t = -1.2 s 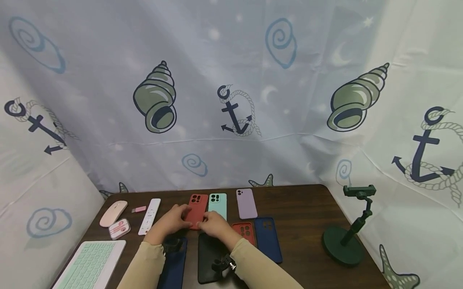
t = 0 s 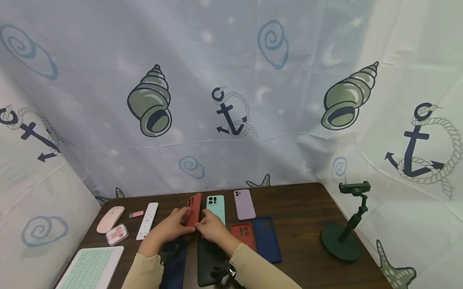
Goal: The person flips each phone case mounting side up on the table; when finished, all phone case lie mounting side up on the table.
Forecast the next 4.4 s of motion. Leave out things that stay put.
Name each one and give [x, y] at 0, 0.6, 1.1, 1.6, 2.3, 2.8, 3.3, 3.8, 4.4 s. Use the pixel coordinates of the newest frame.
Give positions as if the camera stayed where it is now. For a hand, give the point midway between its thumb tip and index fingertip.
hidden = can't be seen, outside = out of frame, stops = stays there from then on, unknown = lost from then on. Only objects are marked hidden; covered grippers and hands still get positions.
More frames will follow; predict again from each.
red phone case: [193, 210] [191, 209] [189, 210] [187, 211] [185, 213] [183, 216] stops
left hand: [189, 219] [188, 215] [184, 216] [185, 215] [176, 218] [172, 223] [171, 226] [182, 220] [205, 212]
right hand: [193, 217] [189, 216] [184, 223] [179, 225] [184, 233] [183, 233] [181, 230] [191, 223] [214, 214]

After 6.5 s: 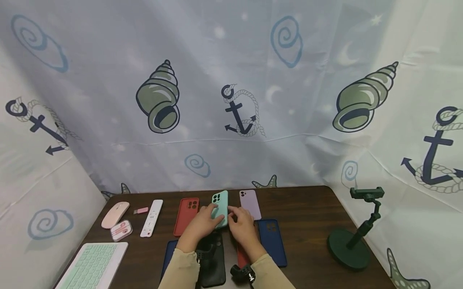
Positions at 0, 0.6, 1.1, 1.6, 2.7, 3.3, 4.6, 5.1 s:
left hand: [215, 210] [217, 207] [215, 204] [210, 203] [207, 219] [206, 218] [241, 209] [240, 212]
right hand: [222, 212] [219, 211] [216, 212] [216, 218] [218, 219] [219, 216] [252, 207] [251, 209]

